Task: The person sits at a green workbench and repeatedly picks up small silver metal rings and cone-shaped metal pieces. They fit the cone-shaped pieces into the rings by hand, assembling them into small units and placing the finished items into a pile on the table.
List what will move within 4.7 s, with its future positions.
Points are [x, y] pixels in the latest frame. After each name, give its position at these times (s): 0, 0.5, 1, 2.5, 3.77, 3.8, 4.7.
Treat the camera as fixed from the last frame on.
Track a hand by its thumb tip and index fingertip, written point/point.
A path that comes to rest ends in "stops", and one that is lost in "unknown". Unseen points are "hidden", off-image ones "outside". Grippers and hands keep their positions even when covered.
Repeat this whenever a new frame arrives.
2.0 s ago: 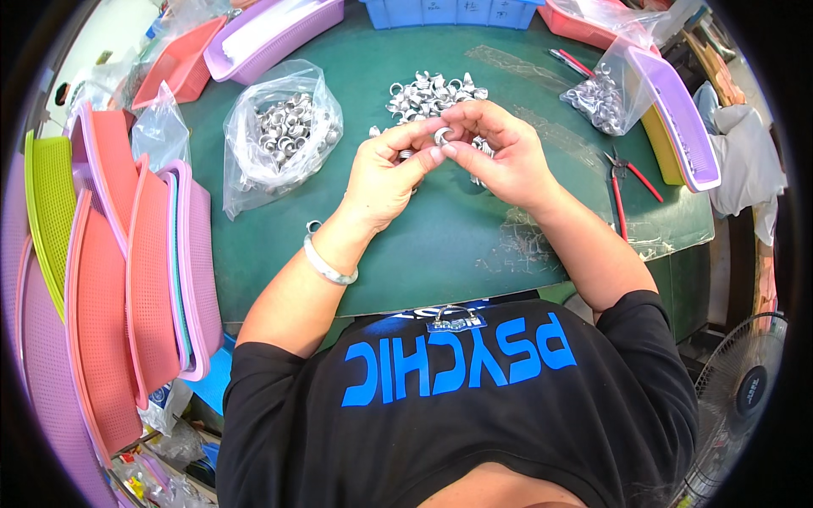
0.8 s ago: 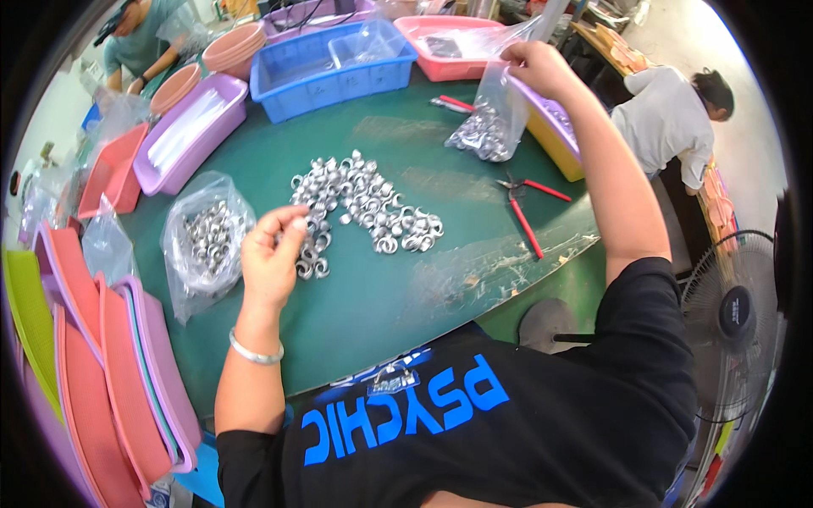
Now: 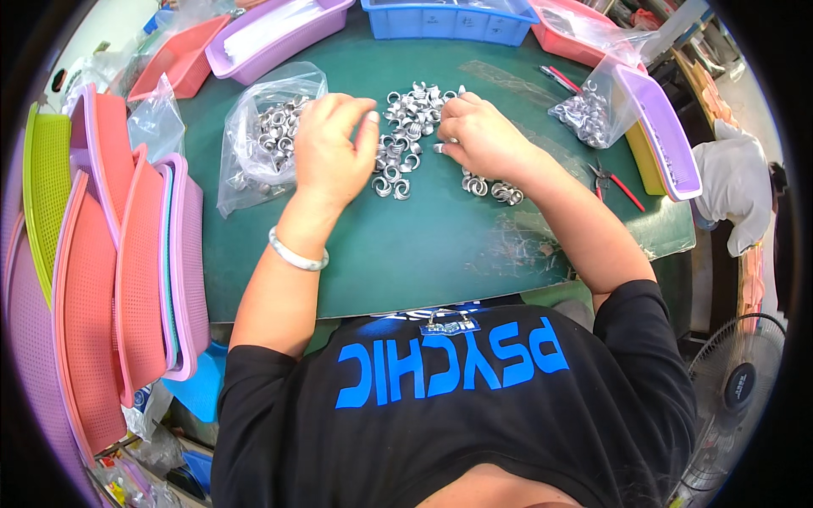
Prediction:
silver metal ring: [440, 147] [426, 137] [429, 137] [431, 138] [383, 122] [378, 129] [381, 137]
left hand: [370, 118]/[371, 107] [418, 152]/[420, 139] [423, 154]/[423, 140] [428, 153]/[428, 131] [381, 125]/[389, 106] [375, 124]/[384, 105] [375, 114]/[399, 117]

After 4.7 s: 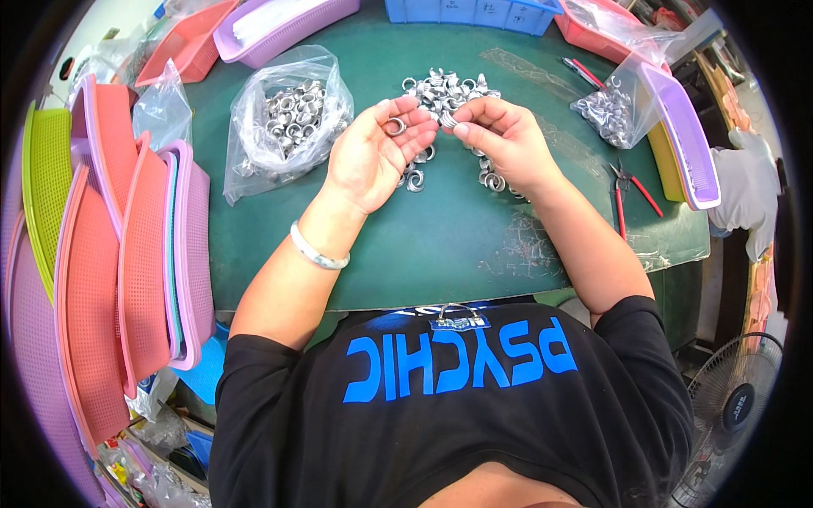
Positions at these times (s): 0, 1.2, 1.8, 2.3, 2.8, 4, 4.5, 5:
silver metal ring: [447, 121] [446, 132] [445, 131] [449, 140] [449, 133] [444, 139] [442, 130] [449, 135]
left hand: [389, 101]/[415, 105] [438, 134]/[440, 141] [440, 134]/[446, 141] [439, 136]/[448, 146] [445, 149]/[448, 125] [433, 128]/[443, 143] [444, 142]/[442, 118] [451, 152]/[448, 121]
right hand: [458, 129]/[455, 123] [459, 125]/[448, 132] [450, 147]/[440, 125] [452, 152]/[442, 124] [457, 146]/[447, 103] [453, 150]/[446, 106] [461, 140]/[449, 105] [457, 142]/[449, 104]

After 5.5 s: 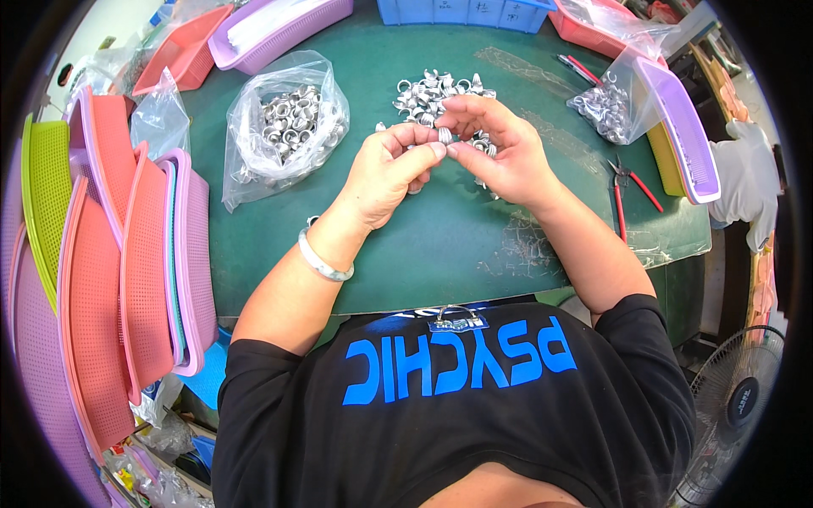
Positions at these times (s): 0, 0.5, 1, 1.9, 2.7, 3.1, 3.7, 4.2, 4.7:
silver metal ring: [445, 136] [445, 137] [444, 138] [386, 137] hidden hidden hidden hidden hidden
silver metal ring: hidden hidden hidden [425, 157] [431, 122] [435, 137] [445, 132] stops
left hand: [438, 146]/[441, 142] [432, 138]/[446, 141] [434, 142]/[449, 140] [388, 113]/[396, 108] [431, 134]/[432, 140] [421, 125]/[430, 131] [435, 138]/[437, 133] [443, 149]/[443, 122] [445, 149]/[440, 114]
right hand: [453, 148]/[449, 103] [453, 150]/[447, 104] [456, 151]/[448, 106] [439, 165]/[427, 155] [453, 133]/[439, 123] [447, 148]/[442, 133] [447, 147]/[438, 124] [459, 144]/[446, 102] [456, 144]/[450, 101]

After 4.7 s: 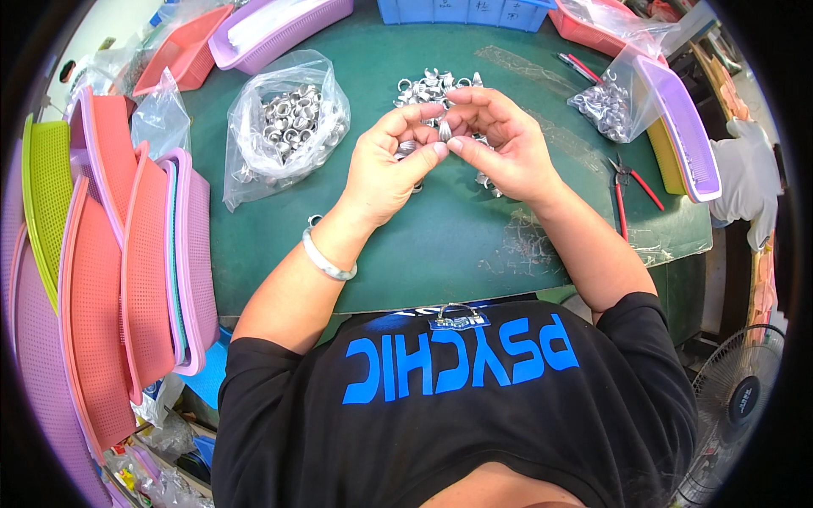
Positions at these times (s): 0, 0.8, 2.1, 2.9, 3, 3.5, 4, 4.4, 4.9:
silver metal ring: [445, 131] [381, 110] hidden hidden hidden hidden hidden hidden hidden
silver metal ring: hidden [451, 141] [434, 155] [449, 135] [452, 136] [438, 130] stops
left hand: [445, 147]/[441, 112] [366, 99]/[390, 93] [404, 121]/[412, 111] [441, 145]/[443, 125] [441, 146]/[445, 129] [436, 133]/[438, 141] [434, 135]/[439, 138] [430, 129]/[439, 140] [425, 129]/[439, 143]
right hand: [456, 143]/[450, 99] [458, 132]/[446, 106] [444, 163]/[438, 150] [463, 121]/[450, 114] [464, 121]/[452, 115] [453, 135]/[436, 123] [451, 143]/[436, 119] [449, 142]/[442, 100] [451, 147]/[445, 101]

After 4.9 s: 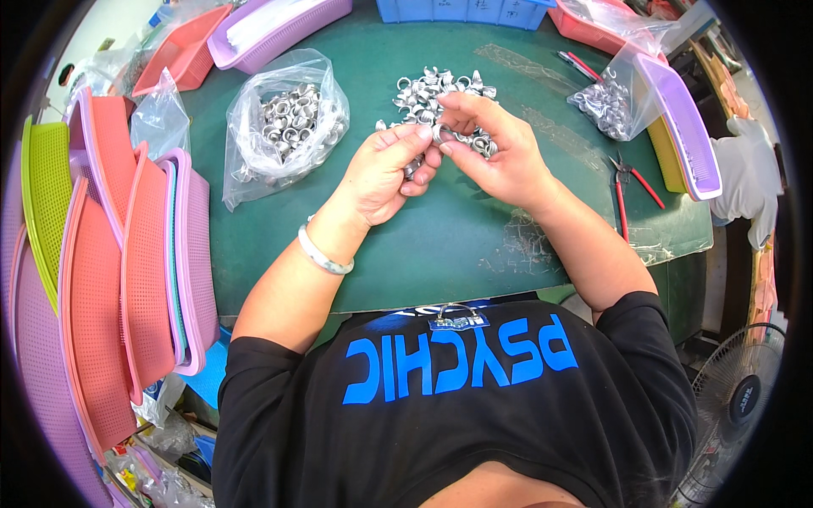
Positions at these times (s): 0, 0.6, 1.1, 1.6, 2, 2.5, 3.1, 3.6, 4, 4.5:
silver metal ring: [441, 133] [440, 132] [438, 130] [383, 121] hidden hidden hidden hidden hidden hidden
left hand: [424, 128]/[438, 142] [428, 131]/[448, 136] [426, 128]/[442, 128] [377, 104]/[397, 101] [387, 109]/[401, 119] [428, 135]/[429, 134] [429, 137]/[428, 127] [423, 124]/[437, 144] [430, 131]/[443, 129] [434, 137]/[446, 120]
right hand: [450, 145]/[444, 99] [452, 146]/[443, 100] [452, 144]/[445, 97] [429, 186]/[425, 166] [444, 146]/[435, 126] [446, 148]/[441, 119] [443, 148]/[440, 113] [449, 145]/[446, 104] [454, 141]/[447, 98] [462, 131]/[455, 95]

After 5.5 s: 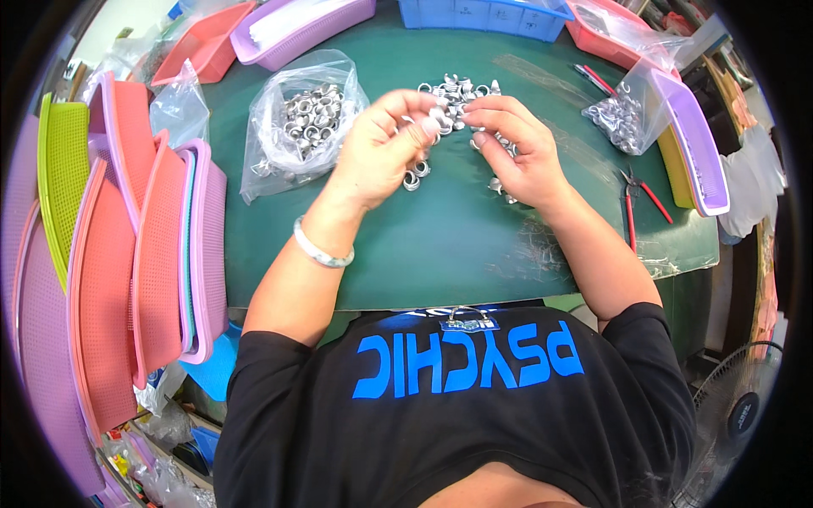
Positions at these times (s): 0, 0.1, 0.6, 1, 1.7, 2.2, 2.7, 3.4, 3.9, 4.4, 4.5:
silver metal ring: [440, 119] [364, 70] hidden hidden hidden hidden hidden hidden hidden hidden hidden
silver metal ring: hidden hidden hidden [445, 141] [459, 138] [460, 139] [457, 141] [456, 146] [660, 62] hidden hidden
left hand: [433, 121]/[435, 108] [372, 78]/[366, 63] [385, 115]/[389, 103] [432, 152]/[441, 131] [462, 152]/[460, 143] [449, 150]/[455, 136] [449, 147]/[456, 127] [445, 148]/[456, 134] [426, 149]/[435, 138] stops
right hand: [483, 137]/[472, 121] [483, 134]/[475, 119] [445, 161]/[432, 155] [454, 153]/[455, 147] [473, 134]/[458, 131] [470, 148]/[464, 135] [466, 155]/[471, 142] [464, 158]/[463, 136] [665, 75]/[669, 60] [666, 72]/[664, 54] [663, 66]/[658, 46]

